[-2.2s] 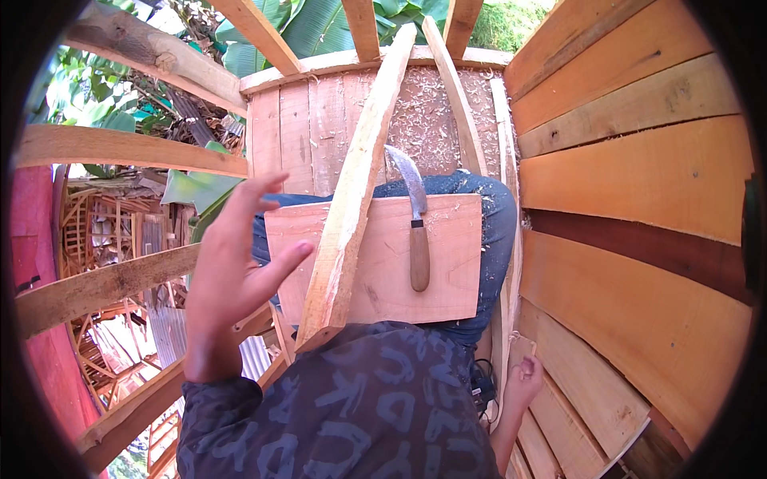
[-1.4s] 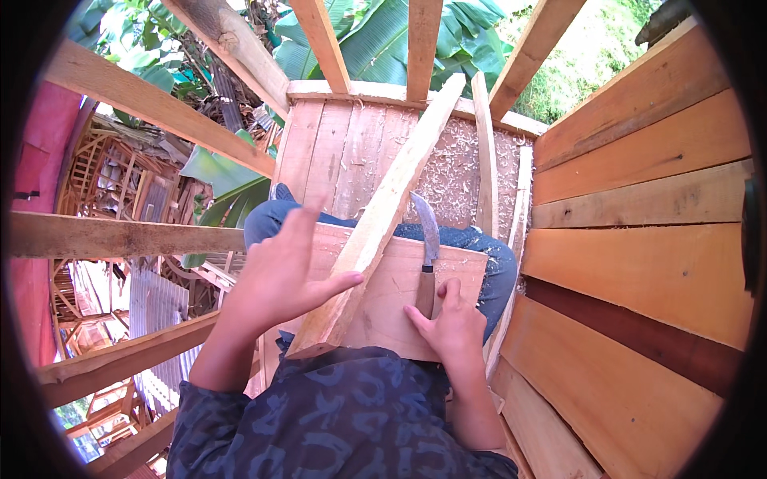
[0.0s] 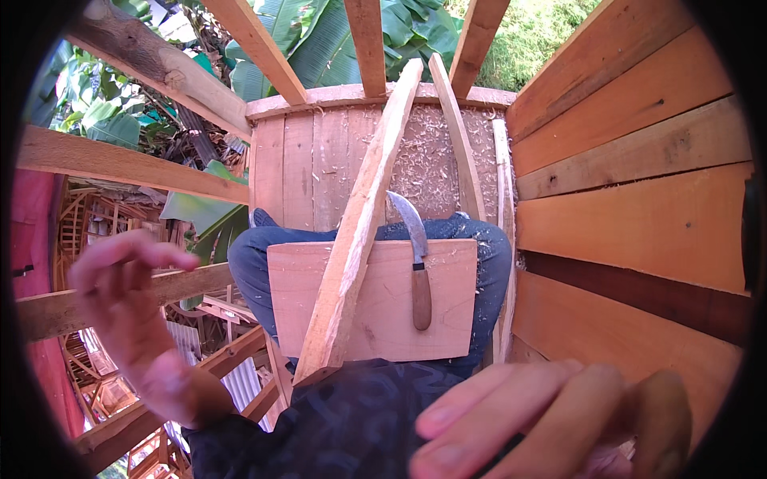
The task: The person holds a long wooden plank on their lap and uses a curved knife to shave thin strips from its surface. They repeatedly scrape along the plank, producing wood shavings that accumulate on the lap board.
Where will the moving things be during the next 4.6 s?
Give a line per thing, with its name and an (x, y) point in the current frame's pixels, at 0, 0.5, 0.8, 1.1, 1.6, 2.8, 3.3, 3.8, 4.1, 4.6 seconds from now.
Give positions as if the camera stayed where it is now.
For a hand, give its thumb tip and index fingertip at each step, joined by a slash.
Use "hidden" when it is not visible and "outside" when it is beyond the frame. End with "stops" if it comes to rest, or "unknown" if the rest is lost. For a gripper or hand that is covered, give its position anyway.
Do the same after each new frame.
long wooden plank: (362, 216) (363, 218) (363, 215) (346, 213) (331, 210) (353, 216) (357, 214) (355, 218) stops
curved knife with wooden handle: (419, 261) (419, 261) (419, 261) (441, 261) (429, 282) (362, 294) (357, 298) (341, 311) (343, 307) (337, 321)
left hand: (176, 368)/(111, 213) (346, 332)/(308, 262) (353, 326)/(318, 252) (324, 337)/(293, 266) (287, 360)/(263, 312) (315, 351)/(281, 330) stops

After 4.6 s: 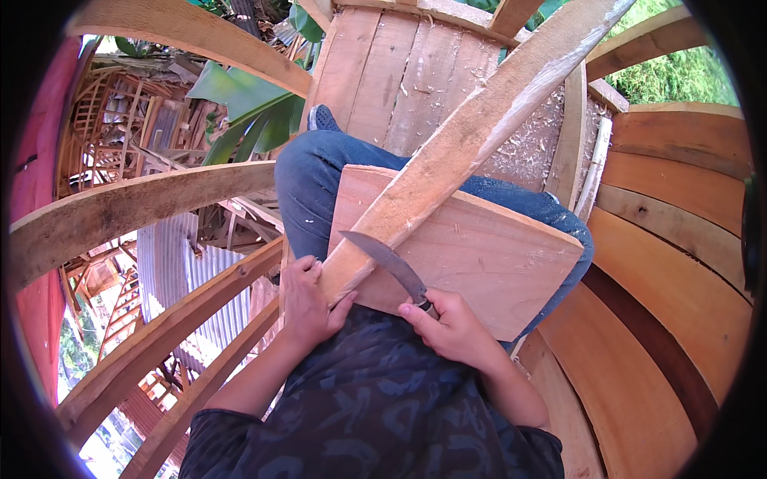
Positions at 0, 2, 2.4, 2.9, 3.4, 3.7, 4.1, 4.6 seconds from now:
curved knife with wooden handle: (412, 285) (410, 288) (435, 268) (403, 293) (434, 273) (439, 267) (444, 266) (452, 259)
right hand: (401, 305)/(408, 316) (402, 309)/(406, 317) (420, 290)/(421, 304) (399, 308)/(405, 320) (419, 285)/(426, 291) (420, 291)/(422, 305) (426, 285)/(435, 300) (432, 283)/(432, 297)

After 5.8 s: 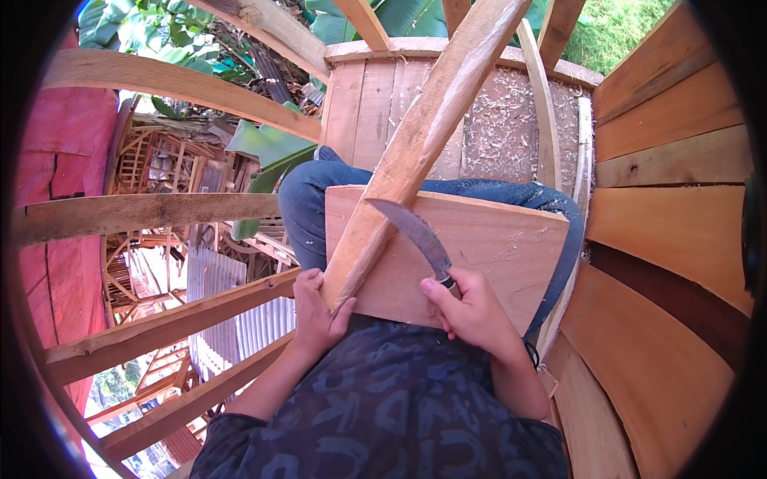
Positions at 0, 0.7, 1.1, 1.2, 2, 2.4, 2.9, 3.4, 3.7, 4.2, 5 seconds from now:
long wooden plank: (419, 141) (417, 160) (419, 134) (412, 135) (424, 152) (429, 157) (422, 159) (422, 154) (420, 155) (415, 160) (413, 164)
curved knife with wooden handle: (437, 261) (576, 276) (571, 260) (564, 256) (431, 236) (427, 241) (476, 193) (414, 235) (425, 222) (442, 230) (548, 129)
flat rectangular wooden board: (443, 260) (446, 263) (449, 253) (444, 253) (429, 239) stops
left hand: (352, 301)/(322, 274) (360, 310)/(329, 271) (356, 291)/(333, 257) (354, 277)/(332, 247) (363, 276)/(331, 251) (366, 279)/(333, 254) (366, 277)/(333, 250) (364, 276)/(337, 254) (364, 276)/(337, 256) (358, 276)/(335, 249) (358, 278)/(336, 263)
right hand: (425, 284)/(431, 301) (551, 276)/(552, 289) (544, 256)/(547, 273) (539, 257)/(542, 271) (411, 246)/(449, 257) (404, 249)/(446, 258) (458, 199)/(497, 225) (394, 244)/(439, 255) (403, 230)/(451, 238) (416, 237)/(462, 254) (535, 130)/(550, 175)

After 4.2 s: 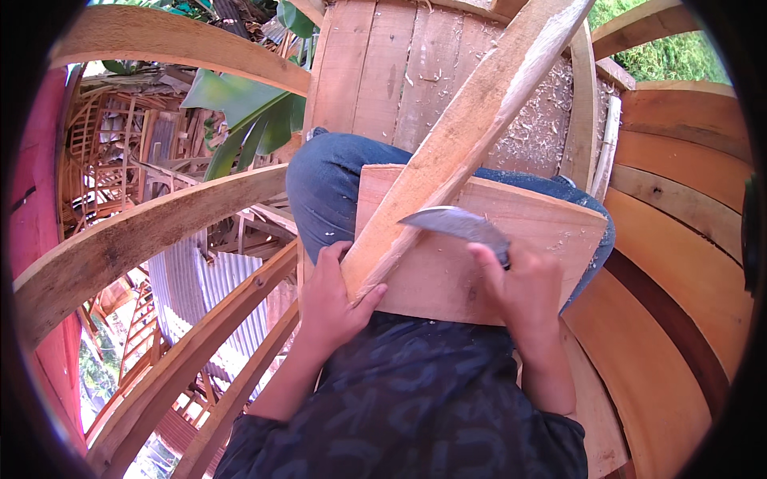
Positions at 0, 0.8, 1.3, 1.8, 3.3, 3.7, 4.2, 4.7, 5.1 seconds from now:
long wooden plank: (455, 143) (456, 149) (448, 150) (443, 151) (443, 158) (442, 162) (445, 159) (455, 159) (445, 166)
curved knife with wooden handle: (493, 239) (619, 154) (458, 234) (571, 195) (487, 211) (511, 234) (492, 220) (641, 154) (474, 234)
left hand: (385, 285)/(348, 249) (382, 286)/(349, 266) stops
right hand: (466, 249)/(509, 264) (614, 157)/(603, 193) (430, 250)/(481, 255) (553, 200)/(580, 231) (460, 220)/(511, 232) (478, 240)/(525, 253) (458, 234)/(512, 243) (621, 154)/(616, 190) (441, 247)/(495, 254)

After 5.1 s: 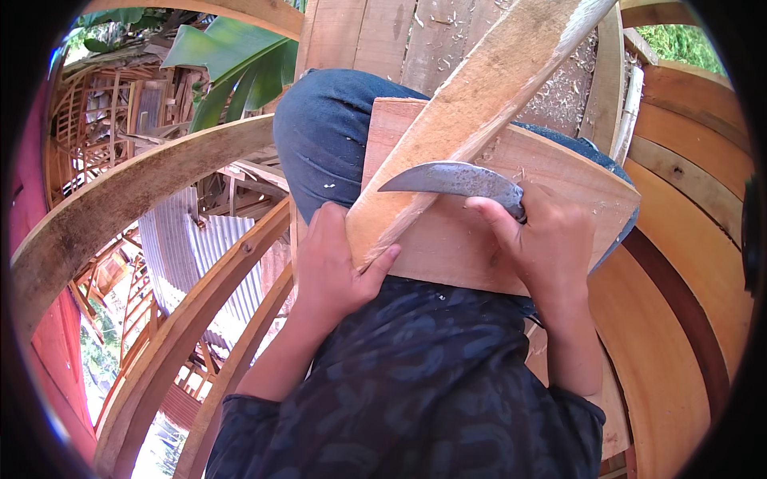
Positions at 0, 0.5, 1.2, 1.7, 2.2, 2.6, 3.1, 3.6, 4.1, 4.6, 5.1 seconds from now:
long wooden plank: (467, 113) (477, 105) (468, 116) (473, 111) (457, 117) (467, 107) (475, 110) (456, 110) stops
curved knife with wooden handle: (503, 193) (531, 172) (512, 191) (693, 153) (514, 182) (661, 112) (518, 183) (560, 204) (577, 123) (502, 173) (604, 145)
left hand: (394, 248)/(351, 225) (398, 249)/(353, 226) (397, 253)/(351, 231) (397, 251)/(350, 229) (392, 254)/(351, 228) (391, 255)/(347, 231) (382, 260)/(348, 229) (379, 256)/(348, 226) (383, 250)/(347, 222) (376, 251)/(349, 222) (386, 253)/(346, 224)
right hand: (465, 207)/(525, 218) (494, 184)/(555, 200) (477, 202)/(537, 219) (676, 152)/(668, 200) (477, 196)/(541, 211) (660, 114)/(650, 171) (474, 199)/(536, 214) (519, 202)/(567, 225) (550, 120)/(584, 168) (457, 194)/(525, 206) (576, 148)/(605, 194)

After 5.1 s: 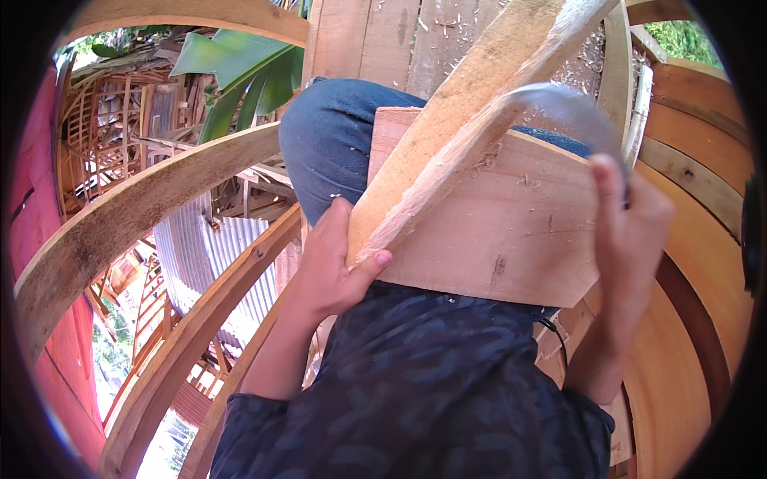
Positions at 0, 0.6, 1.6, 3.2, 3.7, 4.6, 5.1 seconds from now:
long wooden plank: (463, 117) (486, 102) (483, 82) (634, 100) (578, 128) (536, 123) (536, 122)
curved knife with wooden handle: (609, 153) (687, 140) (508, 172) (525, 270) (557, 261) (544, 231) (549, 224)
left hand: (393, 255)/(356, 226) (394, 247)/(358, 219) (375, 237)/(359, 219) (476, 326)/(473, 253) (484, 308)/(484, 254) (477, 290)/(468, 235) (479, 287)/(472, 230)
right hand: (578, 157)/(610, 202) (677, 138)/(672, 185) (480, 177)/(537, 191) (471, 278)/(499, 221) (536, 278)/(544, 266) (513, 243)/(558, 243) (517, 234)/(566, 234)

